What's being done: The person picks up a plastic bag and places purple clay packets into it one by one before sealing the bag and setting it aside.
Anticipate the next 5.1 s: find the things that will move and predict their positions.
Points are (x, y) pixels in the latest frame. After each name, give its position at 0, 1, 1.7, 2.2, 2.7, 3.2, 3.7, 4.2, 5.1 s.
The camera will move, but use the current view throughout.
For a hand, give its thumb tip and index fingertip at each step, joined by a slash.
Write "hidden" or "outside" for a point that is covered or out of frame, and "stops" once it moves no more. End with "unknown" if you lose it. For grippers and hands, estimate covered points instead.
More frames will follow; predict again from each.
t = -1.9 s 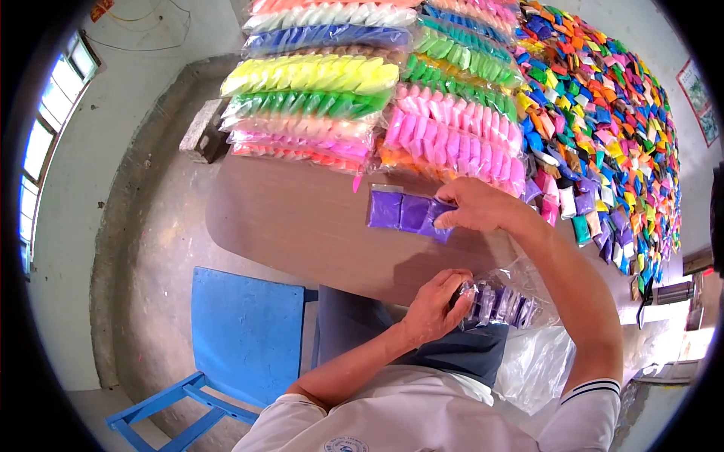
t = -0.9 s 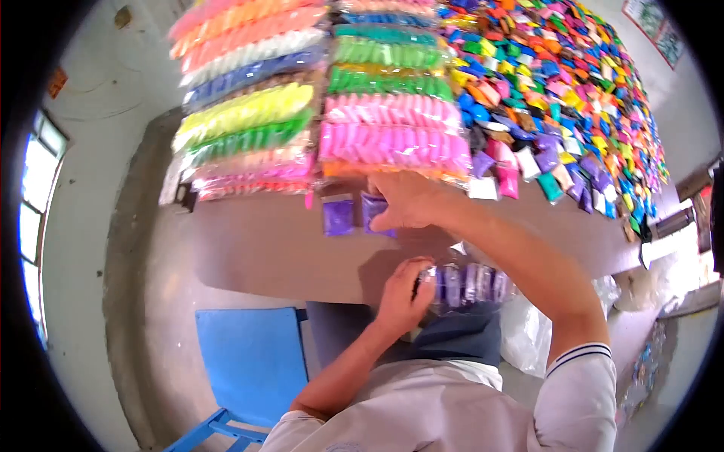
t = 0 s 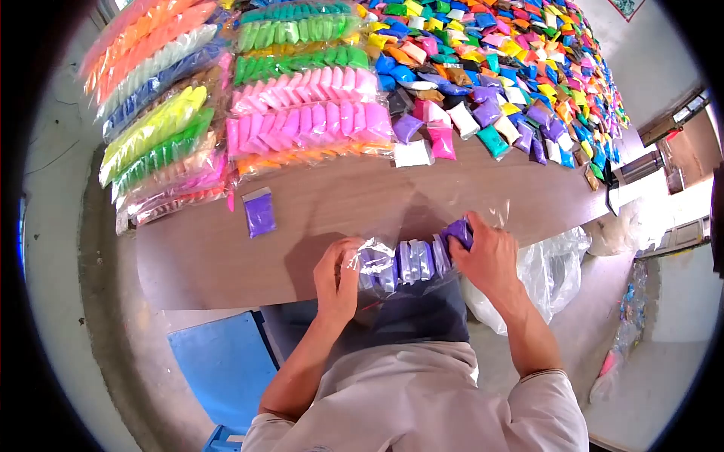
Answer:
clear plastic bag of purple clay packets: (412, 260) (395, 236) (400, 234) stops
pair of purple clay packets: (457, 235) (441, 223) (445, 231) (447, 229) hidden hidden hidden hidden hidden
left hand: (352, 255)/(359, 245) (332, 229)/(340, 224) (334, 230)/(341, 225) (336, 228)/(342, 225) (335, 228)/(342, 224) (336, 229)/(345, 225) (339, 230)/(342, 222) (329, 229)/(343, 227) (322, 229)/(344, 226)
right hand: (456, 238)/(468, 224) (443, 230)/(451, 198) (449, 253)/(440, 207) (453, 254)/(444, 206) (484, 212)/(479, 194) (261, 235)/(255, 219) (260, 227)/(257, 206) (259, 320)/(247, 301) (365, 291)/(360, 268)

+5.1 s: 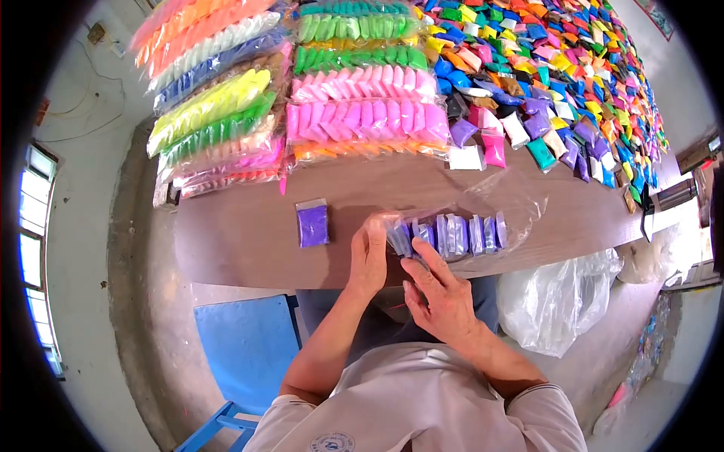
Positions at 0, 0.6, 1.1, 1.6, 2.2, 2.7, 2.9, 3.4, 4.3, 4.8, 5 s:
right hand: (410, 285)/(410, 261) (418, 268)/(421, 254) (423, 266)/(426, 250) (413, 275)/(415, 258) (421, 285)/(429, 264) (431, 282)/(439, 261) (430, 285)/(437, 266) (426, 299)/(432, 285) (479, 276)/(488, 267) (458, 283)/(468, 270) (462, 280)/(473, 267)

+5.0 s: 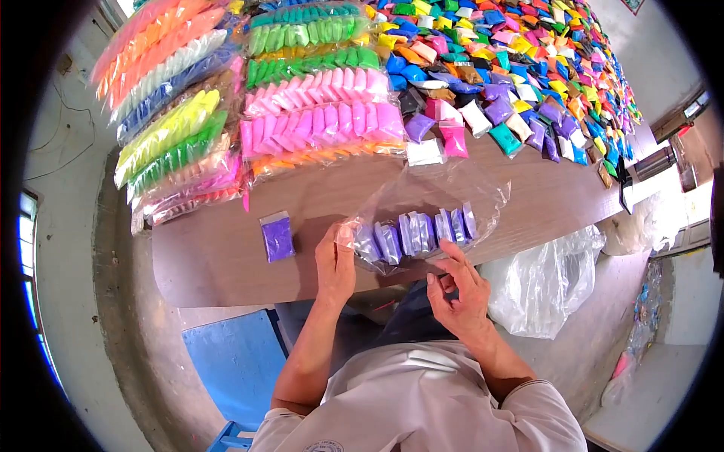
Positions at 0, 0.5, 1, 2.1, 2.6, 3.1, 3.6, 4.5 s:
purple clay packet: (277, 237) (277, 237) (277, 237) (277, 237) (277, 237) (277, 237) (277, 237) (422, 239)
left hand: (347, 229)/(358, 224) (347, 228)/(357, 225) (346, 229)/(358, 224) (347, 229)/(357, 224) (344, 226)/(355, 226) (334, 216)/(349, 215) stops
right hand: (431, 278)/(440, 264) (404, 290)/(417, 272) (406, 292)/(418, 274) (494, 243)/(517, 190) (466, 249)/(476, 202) (464, 249)/(476, 197) (389, 298)/(377, 277) (434, 239)/(443, 222)

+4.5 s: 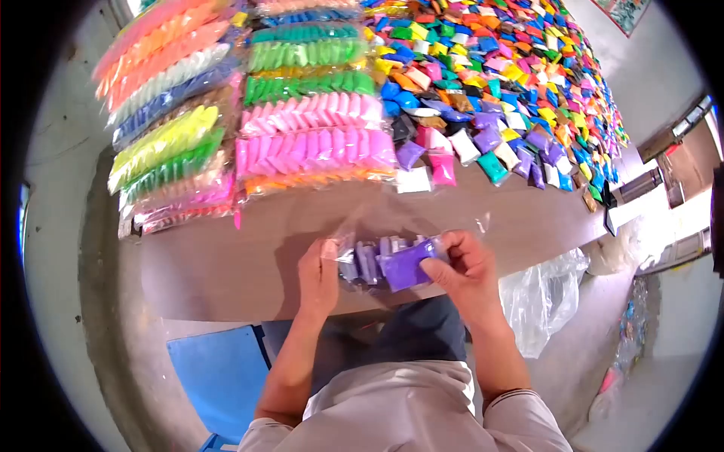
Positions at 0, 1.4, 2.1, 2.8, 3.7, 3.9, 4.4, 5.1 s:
clear plastic bag of purple clay packets: (396, 255) (401, 254) (389, 253) (392, 242) (404, 240) (401, 239) (399, 241) (388, 249)
purple clay packet: (409, 266) (456, 251) hidden hidden hidden hidden hidden hidden
left hand: (330, 243)/(339, 244) (328, 242)/(338, 243) (312, 235)/(322, 239) (345, 239)/(339, 233) (358, 233)/(353, 228) (358, 235)/(353, 229) (365, 253)/(355, 239) (346, 261)/(339, 250)
right hand: (421, 267)/(430, 250) (455, 281)/(486, 223) (443, 256)/(448, 234) (438, 249)/(448, 227) (449, 274)/(459, 200) (432, 265)/(429, 210) (396, 266)/(380, 205) (372, 267)/(354, 233)

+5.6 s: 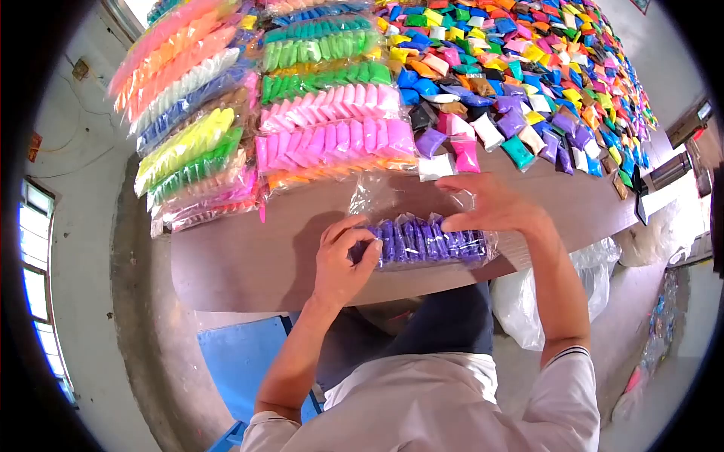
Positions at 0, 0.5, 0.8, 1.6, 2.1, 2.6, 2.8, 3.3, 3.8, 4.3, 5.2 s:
clear plastic bag of purple clay packets: (425, 241) (417, 239) (417, 245) (416, 250) (422, 246) (418, 244) (418, 245) (415, 246) (406, 250) (396, 248) (404, 248)
left hand: (376, 246)/(370, 238) (369, 240)/(362, 236) (365, 239)/(360, 236) (364, 241)/(360, 238) (364, 243)/(360, 240) (362, 245)/(359, 243) (362, 246)/(358, 244) (362, 245)/(358, 244) (354, 246)/(350, 243) (313, 242)/(318, 244) (320, 248)/(322, 243)
right hand: (446, 232)/(438, 184) (440, 241)/(435, 208) (416, 254)/(404, 215) (391, 249)/(379, 218) (423, 196)/(428, 184) (406, 199)/(409, 192) (405, 205)/(405, 199) (403, 223)/(405, 216) (402, 235)/(389, 224) (406, 246)/(376, 240) (501, 189)/(500, 201)

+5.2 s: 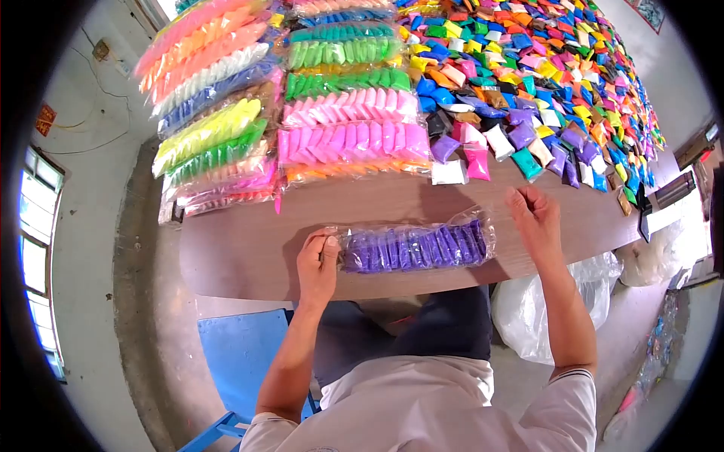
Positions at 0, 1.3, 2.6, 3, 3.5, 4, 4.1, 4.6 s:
clear plastic bag of purple clay packets: (414, 246) (417, 243) (415, 247) (415, 248) (416, 248) (412, 245) (413, 242) (433, 151)
right hand: (509, 194)/(508, 205) (499, 208)/(496, 202) (438, 266)/(445, 233) (436, 270)/(439, 236) (431, 275)/(430, 242) (435, 258)/(426, 239) (439, 251)/(430, 235) (463, 148)/(472, 157)

